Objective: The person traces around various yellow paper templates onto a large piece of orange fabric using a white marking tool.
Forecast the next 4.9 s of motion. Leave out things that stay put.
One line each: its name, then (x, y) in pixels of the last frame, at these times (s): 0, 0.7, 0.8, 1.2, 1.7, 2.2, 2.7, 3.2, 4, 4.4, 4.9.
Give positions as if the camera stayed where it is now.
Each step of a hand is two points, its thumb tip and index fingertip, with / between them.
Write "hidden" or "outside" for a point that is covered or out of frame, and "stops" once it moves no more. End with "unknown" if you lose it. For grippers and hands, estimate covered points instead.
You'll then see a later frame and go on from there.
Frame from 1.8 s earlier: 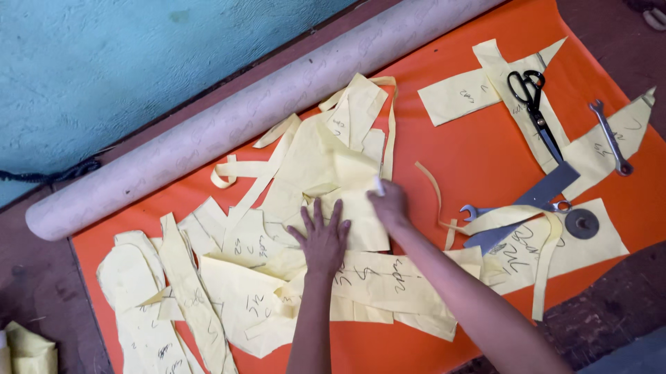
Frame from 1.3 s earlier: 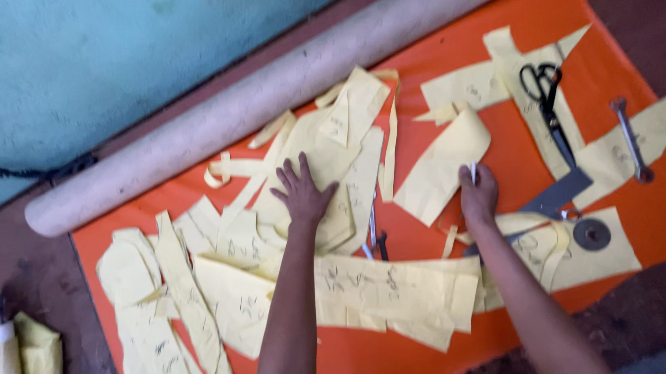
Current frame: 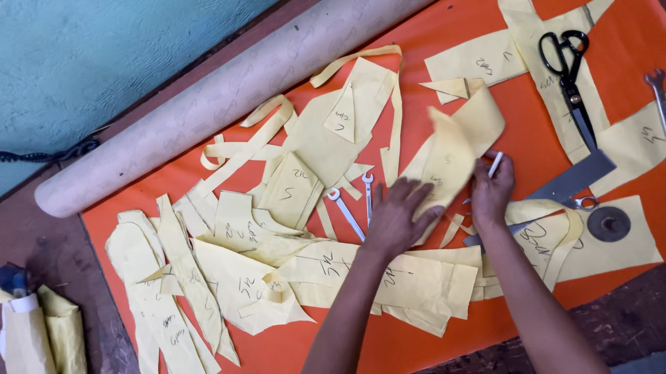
long yellow template with a curved pointed end, marked S 29 2pcs: (445, 166) (433, 191) stops
short rectangular yellow template marked 29: (359, 100) (331, 86) (367, 62) (482, 116) stops
wide rounded yellow paper template: (323, 140) (313, 102) (348, 96) (387, 133) stops
tapered yellow template marked 29 12pcs S: hidden (331, 182) (331, 182) (285, 182) (272, 150) (299, 298) outside outside outside outside outside
left hand: (425, 207)/(420, 185) (308, 140)/(288, 119) (350, 151)/(326, 118) (279, 201)/(262, 174) (250, 169)/(233, 165) (276, 292)/(276, 268) outside outside outside outside outside
right hand: (478, 159)/(483, 155) (482, 164)/(485, 158) (480, 163)/(483, 157) (478, 171)/(482, 159) (473, 170)/(479, 159) (459, 194)/(464, 178) (373, 319)/(375, 313) outside outside outside outside

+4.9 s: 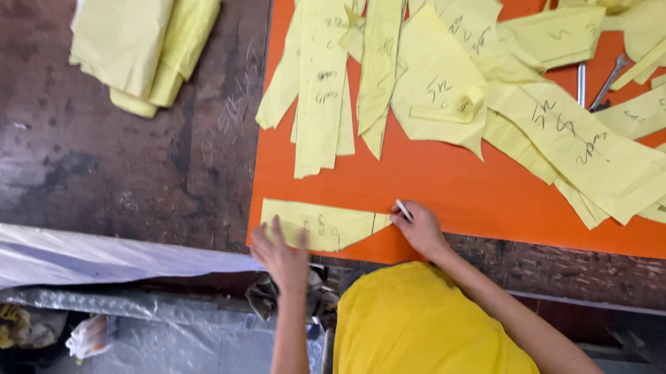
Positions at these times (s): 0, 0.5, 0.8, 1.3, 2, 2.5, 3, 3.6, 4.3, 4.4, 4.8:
tapered yellow template marked 29 12pcs S: (321, 225) (327, 227) (323, 233) (332, 205) (371, 121) (400, 40) stops
yellow template with a long thin tail, marked 2R S: (552, 37) (552, 37) (552, 37) (552, 37) (552, 37) (552, 37) (552, 37) (552, 37) (612, 51) (568, 86) (552, 147)
narrow yellow template marked 29 6pcs: (323, 88) (323, 88) (323, 88) (323, 88) (323, 88) outside outside stops
broad angular yellow template marked 5R C: (439, 88) (439, 88) (439, 88) (439, 88) (439, 88) (461, 92) (453, 54) stops
left hand: (304, 228)/(274, 215) (359, 231)/(339, 199) (350, 231)/(347, 217) (350, 186)/(349, 174) (383, 119)/(347, 96) (418, 56)/(391, 24) (428, 107)/(410, 76) (460, 173)/(463, 155) (563, 125)/(545, 79) (576, 108)/(555, 73) (566, 154)/(568, 143)
right hand: (393, 217)/(397, 211) (426, 221)/(428, 219) (469, 224)/(470, 221) (510, 236)/(512, 233) (516, 224)/(516, 219) (515, 216)/(516, 213) (512, 226)/(512, 222) (591, 143)/(597, 157) (658, 103)/(659, 105) (637, 129)/(634, 134) (638, 152)/(591, 143)

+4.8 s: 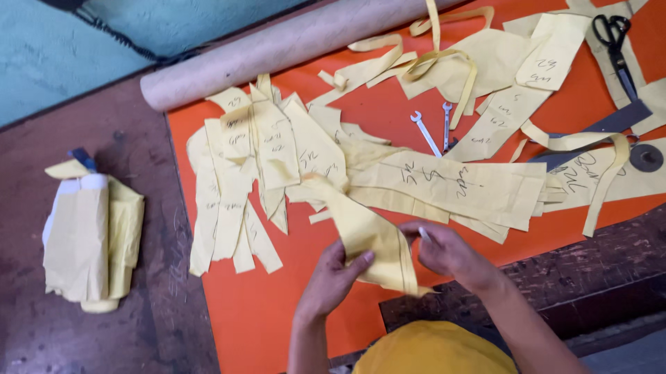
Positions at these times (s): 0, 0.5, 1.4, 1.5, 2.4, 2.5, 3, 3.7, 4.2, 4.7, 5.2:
yellow template with a long thin tail, marked 2R S: (375, 244) (322, 318) (294, 322) (295, 323) (289, 325) (290, 328) stops
left hand: (373, 257)/(377, 242) (284, 363)/(288, 332) (295, 331)/(270, 313) (309, 337)/(282, 315) (314, 334)/(289, 308) (306, 330)/(282, 306) (300, 333)/(275, 307) (297, 337)/(271, 313) (284, 342)/(255, 324) (285, 343)/(257, 324) (308, 338)/(283, 316)
right hand: (415, 237)/(396, 232) (363, 248)/(367, 249) (404, 275)/(403, 273) (408, 274)/(408, 271) (397, 269)/(404, 265) (398, 270)/(403, 265) (447, 255)/(455, 250) (453, 256)/(457, 250) (459, 253)/(463, 247) (413, 279)/(410, 262) (392, 296)/(386, 279)

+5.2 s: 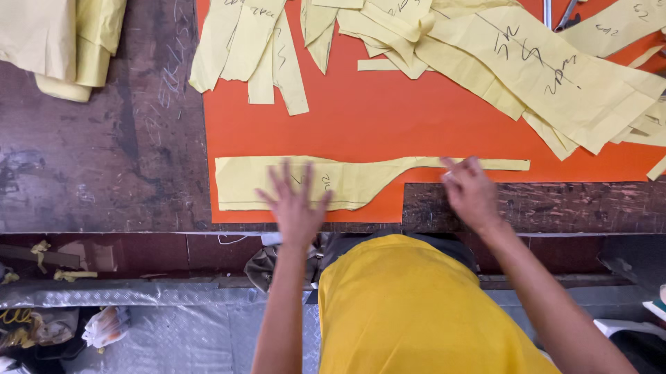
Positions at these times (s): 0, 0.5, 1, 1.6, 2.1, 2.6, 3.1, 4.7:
yellow template with a long thin tail, marked 2R S: (312, 183) (322, 183) (329, 184) (331, 179) (340, 177) (349, 172) (430, 185) (474, 55)
left hand: (332, 193)/(310, 162) (363, 207)/(359, 181) (356, 206)/(345, 178) (295, 187)/(261, 163) (283, 185)/(240, 157) (277, 182)/(238, 157) (410, 204)/(412, 177) (375, 93)/(338, 99)
right hand: (442, 179)/(442, 160) (430, 187)/(431, 164) (472, 185)/(477, 163) (473, 184)/(480, 162) (482, 186)/(488, 164) (505, 184)/(516, 161) (543, 212)/(552, 198) (622, 113)/(624, 95)

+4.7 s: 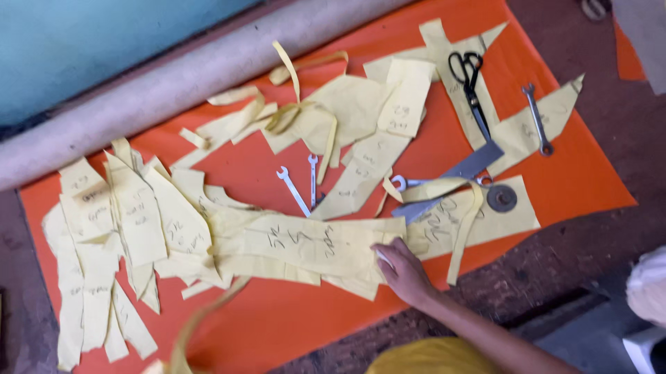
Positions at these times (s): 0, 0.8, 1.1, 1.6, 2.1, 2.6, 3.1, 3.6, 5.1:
long yellow template with a curved pointed end, marked S 29 2pcs: (364, 171) (364, 171) (364, 171) (364, 171) (364, 171) (367, 183) (370, 223) (330, 198) (342, 225)
long yellow paper template with a thin strip end: hidden hidden hidden hidden hidden hidden (400, 223) (361, 209) (328, 83)
short rectangular yellow template marked 29: (406, 98) (406, 98) (406, 98) (406, 98) (406, 98) (376, 114) (349, 174) (391, 116) (356, 166)
wide rounded yellow paper template: (343, 112) (343, 112) (327, 136) (305, 138) (305, 131) (296, 136) stops
yellow template with a long thin tail, marked 2R S: (182, 348) (218, 245) (219, 233) stops
left hand: (191, 345)/(180, 351) (295, 243)/(274, 227) (315, 284)/(299, 271) (318, 294)/(306, 280) (311, 288)/(300, 274) (300, 280)/(288, 267) (354, 201)/(337, 186) (325, 203)/(320, 192) (351, 234)/(319, 203)
right hand: (379, 261)/(374, 246) (391, 138)/(396, 115) (358, 118)/(363, 111) (350, 110)/(357, 101) (325, 152)/(323, 147) (385, 126)/(389, 121) (367, 162)/(370, 164) (402, 122)/(412, 105) (380, 164)/(379, 159)

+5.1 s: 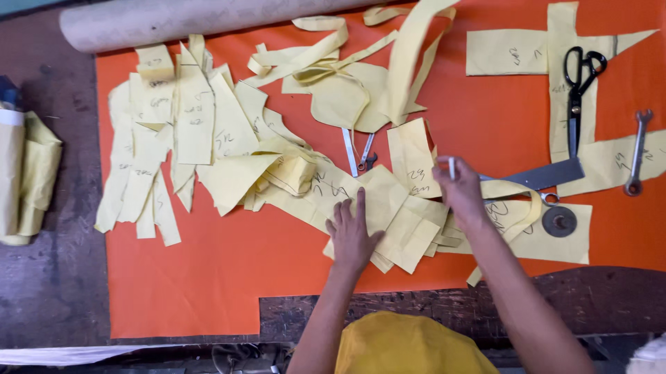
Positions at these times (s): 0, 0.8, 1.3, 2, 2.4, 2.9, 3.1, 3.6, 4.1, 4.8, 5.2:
long yellow template with a curved pointed end, marked S 29 2pcs: (369, 213) (392, 239) (373, 255) (347, 250) (291, 277) (186, 298) (169, 306) (120, 344) (118, 352) (117, 345) (120, 345)
long yellow paper template with a thin strip end: (411, 57) (367, 68) (367, 68) (367, 68) (367, 68) (367, 68) (367, 68) hidden hidden hidden hidden
left hand: (376, 228)/(355, 187) (376, 285)/(379, 259) (303, 252)/(302, 247) (278, 250)/(258, 235) (231, 278)/(206, 266) (140, 319)/(115, 312) (134, 317)/(112, 311) (138, 328)/(114, 325) (161, 331)/(136, 329) stops
right hand: (435, 169)/(436, 163) (419, 210)/(412, 202) (445, 256)/(442, 256) (413, 255)/(411, 248) (380, 290)/(380, 280) (301, 300)/(297, 290) (285, 306)/(282, 298) (249, 334)/(248, 311) (250, 339)/(243, 331) (264, 351)/(248, 344) (261, 353)/(249, 343)

